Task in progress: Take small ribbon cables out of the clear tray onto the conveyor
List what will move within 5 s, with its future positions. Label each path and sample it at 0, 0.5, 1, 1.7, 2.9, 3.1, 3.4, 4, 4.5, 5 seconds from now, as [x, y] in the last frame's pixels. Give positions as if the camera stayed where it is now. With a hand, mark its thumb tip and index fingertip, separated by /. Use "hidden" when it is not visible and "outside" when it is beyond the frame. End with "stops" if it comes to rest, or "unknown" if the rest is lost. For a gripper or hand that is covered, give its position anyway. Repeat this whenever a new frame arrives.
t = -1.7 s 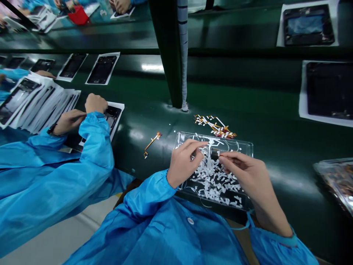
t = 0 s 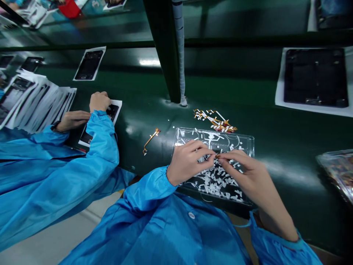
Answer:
orange ribbon cable: [217, 156] [231, 162] [227, 160] [224, 158] [217, 154] [217, 154] [217, 151] [216, 148] [207, 151] [177, 143]
left hand: [214, 155]/[215, 155] [200, 152]/[201, 153] [229, 169]/[229, 166] [226, 161]/[222, 160] [216, 151]/[210, 156] [216, 153]/[210, 157] [216, 149]/[214, 153] [216, 153]/[219, 154] [207, 153]/[211, 152] [174, 154]/[174, 145]
right hand: [220, 162]/[216, 160] [246, 167]/[244, 167] [226, 170]/[219, 149] [229, 160]/[232, 162] [219, 153]/[220, 156] [218, 156]/[219, 157] [219, 160]/[219, 162] [219, 157]/[217, 153] [234, 158]/[239, 165] [166, 142]/[168, 144]

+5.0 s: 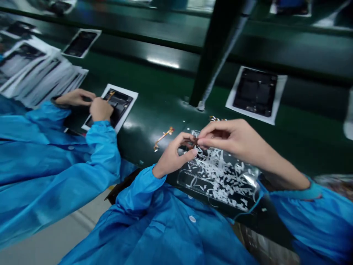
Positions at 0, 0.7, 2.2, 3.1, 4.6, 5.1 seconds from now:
orange ribbon cable: [197, 144] [153, 122] stops
orange ribbon cable: hidden hidden [255, 168] [233, 164] [233, 162] [248, 167]
left hand: [199, 153]/[197, 145] [151, 159]/[154, 161] [251, 169]/[260, 152] [231, 162]/[235, 161] [230, 162]/[232, 160] [220, 158]/[222, 159]
right hand: [197, 140]/[197, 142] [196, 120]/[197, 120] [262, 171]/[251, 168] [235, 169]/[229, 166] [236, 167]/[230, 167] [252, 167]/[247, 165]

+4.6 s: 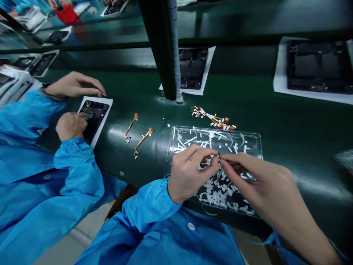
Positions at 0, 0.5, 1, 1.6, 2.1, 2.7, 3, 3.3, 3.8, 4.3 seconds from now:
orange ribbon cable: [219, 158] [240, 161] [312, 167] outside [321, 188] [243, 164] [236, 165] [228, 166] [226, 162] [235, 163]
left hand: [216, 158]/[218, 155] [206, 154]/[208, 155] [284, 220]/[278, 213] [284, 247]/[271, 239] [244, 190]/[258, 184] [214, 150]/[218, 145] [224, 159]/[225, 153] [219, 156]/[219, 155] [221, 159]/[222, 159] [216, 157]/[217, 160]
right hand: [223, 164]/[218, 165] [243, 160]/[240, 159] [331, 155]/[321, 147] outside [331, 184]/[305, 176] [239, 159]/[234, 162] [233, 160]/[226, 157] [229, 163]/[221, 160] [226, 162]/[223, 165] [238, 165]/[236, 168]

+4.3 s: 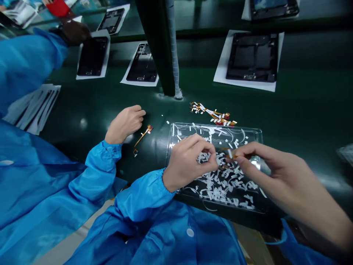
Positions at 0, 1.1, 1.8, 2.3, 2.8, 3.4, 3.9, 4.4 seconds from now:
orange ribbon cable: [229, 158] [222, 154] [217, 147] [228, 162] [226, 157] [225, 152] [225, 153] [222, 151]
left hand: [212, 152]/[213, 155] [216, 153]/[219, 149] [218, 159]/[217, 155] [203, 154]/[205, 157] [224, 156]/[221, 151] [222, 154]/[222, 152] [223, 156]/[222, 157] [222, 150]/[218, 152]
right hand: [232, 159]/[231, 163] [227, 157]/[223, 156] [222, 165]/[214, 159] [225, 166]/[224, 168] unknown

